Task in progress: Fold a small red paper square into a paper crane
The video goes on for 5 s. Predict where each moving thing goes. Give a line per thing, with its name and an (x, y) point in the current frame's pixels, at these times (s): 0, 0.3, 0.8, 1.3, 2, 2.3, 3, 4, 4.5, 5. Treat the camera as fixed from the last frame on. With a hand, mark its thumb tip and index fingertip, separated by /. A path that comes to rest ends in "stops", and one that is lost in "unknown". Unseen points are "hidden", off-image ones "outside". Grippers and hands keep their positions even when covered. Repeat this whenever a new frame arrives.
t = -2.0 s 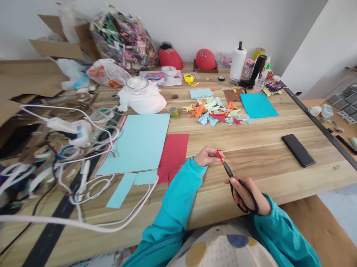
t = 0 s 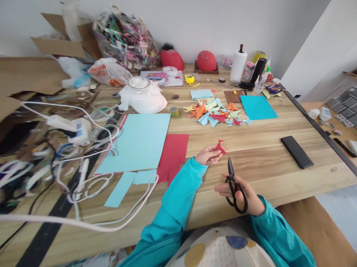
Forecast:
black scissors: (234, 184) (234, 182) (227, 182) (229, 177) (233, 179) (234, 180) stops
left hand: (222, 152)/(224, 152) (221, 149)/(221, 151) (222, 148)/(222, 153) (224, 149)/(223, 154) (222, 157)/(221, 158) stops
right hand: (238, 193)/(223, 176) (238, 186)/(224, 175) (232, 174)/(218, 175) (232, 166)/(220, 169) (230, 176)/(224, 171) (230, 177)/(224, 175) (231, 179)/(225, 178) stops

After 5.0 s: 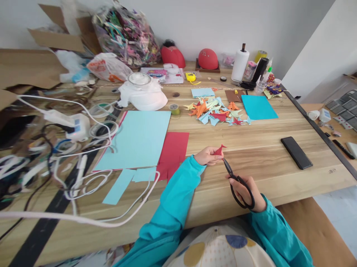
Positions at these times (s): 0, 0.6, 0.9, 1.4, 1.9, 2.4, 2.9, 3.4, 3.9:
small red paper crane: (219, 151) (217, 150) (217, 149) (217, 144) (218, 143) (220, 144) stops
black scissors: (235, 182) (246, 157) (248, 149) stops
left hand: (223, 158)/(222, 158) (223, 160)/(221, 156) (222, 158)/(220, 155) (222, 151)/(222, 149) (224, 149)/(218, 138) (225, 150)/(218, 143) (226, 151)/(219, 145) (224, 149)/(221, 143) (221, 147)/(216, 140)
right hand: (230, 179)/(225, 179) (245, 161)/(246, 155) (249, 154)/(249, 153) (222, 150)/(219, 145) (225, 148)/(220, 142) (227, 147)/(225, 141) (225, 146)/(222, 146) (224, 145)/(224, 145) (227, 147)/(224, 146)

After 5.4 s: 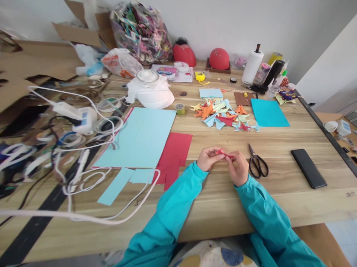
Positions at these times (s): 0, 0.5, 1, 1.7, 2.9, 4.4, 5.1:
left hand: (225, 157)/(223, 153) (226, 155)/(225, 157) (226, 158)/(224, 159) (222, 150)/(225, 152) (229, 158)/(228, 149) (220, 148)/(227, 151) (225, 154)/(220, 138)

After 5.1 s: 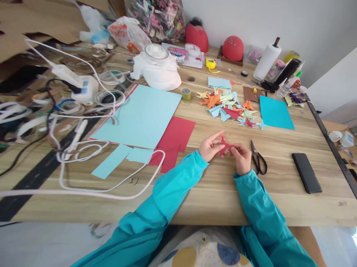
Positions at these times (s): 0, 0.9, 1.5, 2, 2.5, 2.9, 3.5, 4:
left hand: (227, 146)/(224, 131) (228, 147)/(225, 136) (228, 146)/(224, 140) (229, 151)/(227, 148) stops

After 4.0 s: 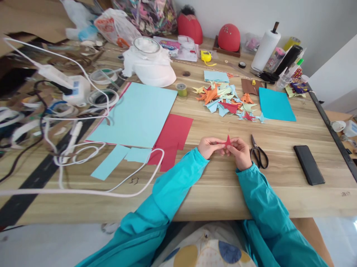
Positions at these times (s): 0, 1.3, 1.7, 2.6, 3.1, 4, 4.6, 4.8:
left hand: (228, 146)/(228, 143) (226, 147)/(226, 144) (229, 150)/(228, 144) (228, 148)/(228, 145) (227, 147)/(229, 145) (230, 150)/(228, 151) stops

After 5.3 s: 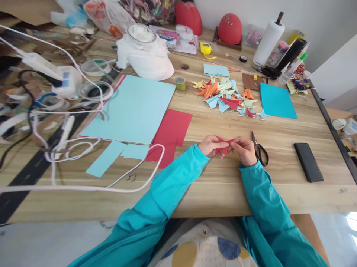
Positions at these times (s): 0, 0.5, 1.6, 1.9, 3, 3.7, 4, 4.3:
small red paper crane: (225, 143) (225, 144) (223, 145) (224, 145) (221, 147) stops

